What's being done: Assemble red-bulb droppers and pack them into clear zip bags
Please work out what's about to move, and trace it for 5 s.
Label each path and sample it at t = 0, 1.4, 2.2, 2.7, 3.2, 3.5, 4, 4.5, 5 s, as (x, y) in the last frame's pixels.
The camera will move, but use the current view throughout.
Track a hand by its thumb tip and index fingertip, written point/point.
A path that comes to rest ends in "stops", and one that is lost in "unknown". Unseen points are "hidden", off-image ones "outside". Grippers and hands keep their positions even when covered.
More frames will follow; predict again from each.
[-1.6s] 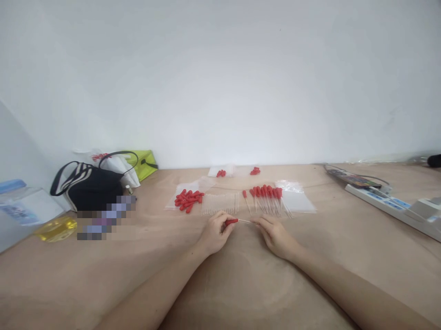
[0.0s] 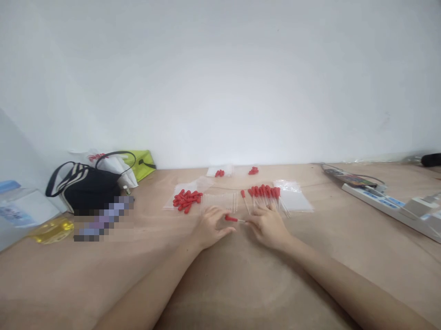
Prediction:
red rubber bulb: hidden hidden (231, 221) (231, 223) (232, 231) (231, 234) (232, 221) (248, 192) hidden
clear glass dropper tube: hidden (235, 201) (247, 221) (245, 224) (247, 229) (244, 232) (245, 226) hidden hidden
left hand: (233, 227)/(229, 216) (190, 204)/(190, 205) (232, 225)/(235, 222) (234, 225)/(236, 227) (238, 233)/(238, 235) (237, 235)/(238, 238) (230, 225)/(230, 215) (190, 203)/(188, 198) (191, 199)/(191, 198)
right hand: (249, 220)/(248, 224) (239, 202)/(240, 204) (262, 227)/(247, 222) (255, 228)/(245, 227) (257, 228)/(247, 229) (251, 230)/(245, 235) (250, 224)/(250, 229) (251, 195)/(253, 196) (236, 201)/(238, 200)

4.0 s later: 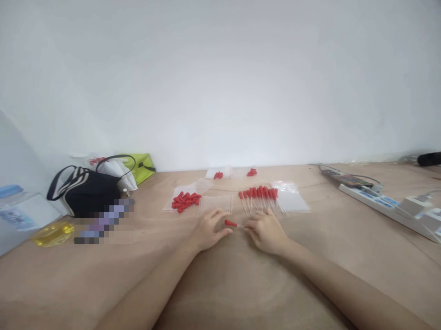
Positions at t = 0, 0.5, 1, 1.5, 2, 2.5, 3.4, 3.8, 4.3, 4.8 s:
red rubber bulb: (230, 223) (246, 194) hidden hidden hidden hidden hidden hidden hidden hidden
red rubber bulb: hidden hidden (185, 202) (214, 213) (228, 224) (229, 225) (228, 234) (227, 236) (228, 223) (256, 193)
clear glass dropper tube: hidden hidden hidden (226, 206) (251, 217) (242, 226) (242, 232) (240, 234) (241, 227) hidden
left hand: (228, 227)/(228, 217) (189, 205)/(187, 201) (190, 201)/(190, 200) (213, 216)/(219, 211) (231, 226)/(233, 226) (232, 227)/(235, 229) (235, 235)/(235, 236) (235, 237)/(234, 239) (226, 225)/(227, 218) (187, 206)/(187, 203)
right hand: (248, 226)/(247, 230) (249, 197)/(251, 198) (235, 203)/(237, 202) (233, 206)/(232, 205) (258, 223)/(251, 223) (252, 228)/(245, 229) (250, 231)/(246, 236) (245, 234)/(246, 240) (246, 227)/(244, 230) (255, 198)/(256, 197)

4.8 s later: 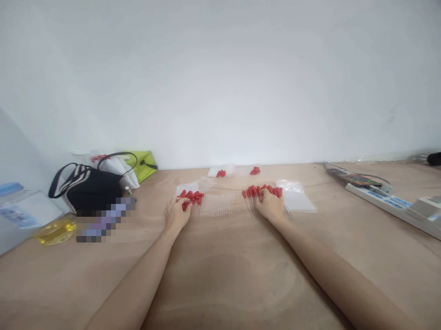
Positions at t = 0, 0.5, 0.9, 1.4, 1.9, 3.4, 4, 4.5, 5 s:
red rubber bulb: hidden (188, 204) (204, 209) (231, 217) (234, 221) (234, 231) (246, 194) hidden hidden
clear glass dropper tube: hidden hidden (230, 203) (256, 212) (247, 222) (245, 231) hidden hidden hidden
red rubber bulb: hidden hidden hidden hidden hidden hidden hidden (186, 204) (200, 210)
left hand: (190, 204)/(189, 201) (191, 204)/(192, 204) (197, 203)/(198, 203) (229, 220)/(235, 219) (236, 224)/(238, 224) (240, 233)/(240, 232) (189, 204)/(186, 201) (188, 206)/(190, 203) (190, 205)/(195, 194)
right hand: (259, 196)/(260, 195) (234, 201)/(238, 205) (233, 201)/(236, 204) (262, 218)/(255, 214) (258, 228)/(251, 227) (250, 229)/(246, 236) (251, 199)/(251, 199) (240, 202)/(241, 202) (237, 206)/(236, 203)

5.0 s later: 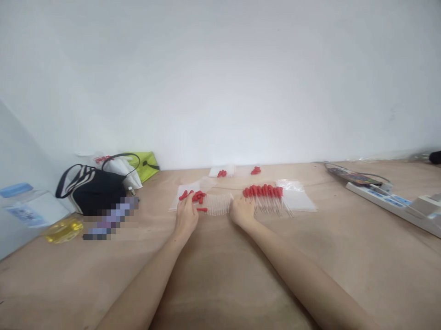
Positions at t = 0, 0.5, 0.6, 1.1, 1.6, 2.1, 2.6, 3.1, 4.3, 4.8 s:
red rubber bulb: (202, 210) (216, 211) (217, 211) (231, 223) (232, 228) (231, 232) (233, 231) (242, 193) hidden hidden
clear glass dropper tube: (232, 203) (255, 214) (253, 214) (245, 223) (244, 227) (244, 230) (242, 231) hidden hidden hidden
red rubber bulb: hidden (183, 234) (177, 236) (167, 217) (167, 217) (167, 217) (167, 217) hidden (214, 212) (237, 219)
clear glass dropper tube: hidden hidden hidden hidden hidden hidden hidden hidden (228, 202) (252, 216)
left hand: (192, 205)/(196, 194) (222, 215)/(223, 211) (222, 215)/(224, 212) (235, 226)/(238, 224) (236, 230)/(239, 233) (238, 233)/(239, 235) (238, 232)/(239, 235) (181, 205)/(181, 206) (216, 213)/(216, 212) (235, 219)/(240, 221)
right hand: (238, 206)/(237, 202) (263, 221)/(256, 221) (261, 221)/(255, 222) (254, 225)/(249, 225) (254, 226)/(251, 231) (251, 229)/(249, 235) (246, 230)/(245, 237) (245, 201)/(245, 199) (231, 201)/(233, 205) (268, 223)/(256, 219)

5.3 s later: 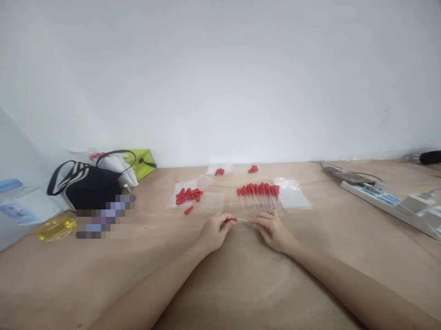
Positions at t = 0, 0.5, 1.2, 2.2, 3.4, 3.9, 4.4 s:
red rubber bulb: (189, 210) (189, 210) (189, 210) (190, 206) (227, 217) (228, 225) (229, 230)
clear glass dropper tube: hidden hidden hidden (224, 199) (239, 218) (240, 225) (240, 229)
left hand: (233, 222)/(236, 223) (237, 227)/(238, 230) (234, 223)/(235, 220) (187, 210)/(192, 208) (230, 221)/(232, 221) (231, 225)/(233, 229) (234, 231)/(235, 233)
right hand: (255, 226)/(246, 223) (256, 226)/(249, 228) (249, 225)/(246, 228) (226, 200)/(229, 197) (248, 222)/(242, 223) (248, 224)/(244, 229) (246, 228)/(244, 234)

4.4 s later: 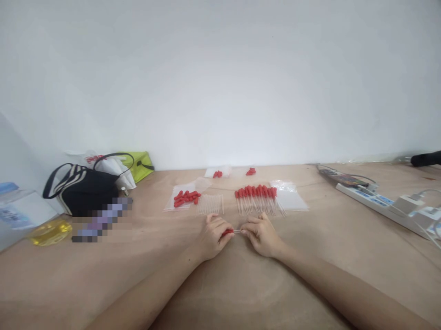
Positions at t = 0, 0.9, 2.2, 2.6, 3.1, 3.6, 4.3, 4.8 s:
red rubber bulb: (227, 233) (262, 191) hidden hidden hidden hidden hidden hidden
red rubber bulb: hidden hidden hidden hidden (216, 217) (225, 223) (224, 229) (223, 229)
clear glass dropper tube: hidden hidden hidden hidden (252, 215) (237, 221) (236, 230) (237, 228)
clear zip bag: (183, 198) (184, 197) (194, 207) stops
left hand: (232, 233)/(233, 235) (191, 191)/(192, 188) (203, 193)/(198, 196) (206, 194)/(202, 198) (218, 218)/(219, 216) (226, 226)/(229, 225) (226, 228)/(229, 231) (227, 231)/(228, 233)
right hand: (244, 230)/(242, 236) (264, 195)/(262, 196) (237, 205)/(238, 208) (237, 207)/(236, 209) (256, 220)/(248, 219) (254, 228)/(239, 224) (248, 229)/(239, 229) (248, 230)/(242, 231)

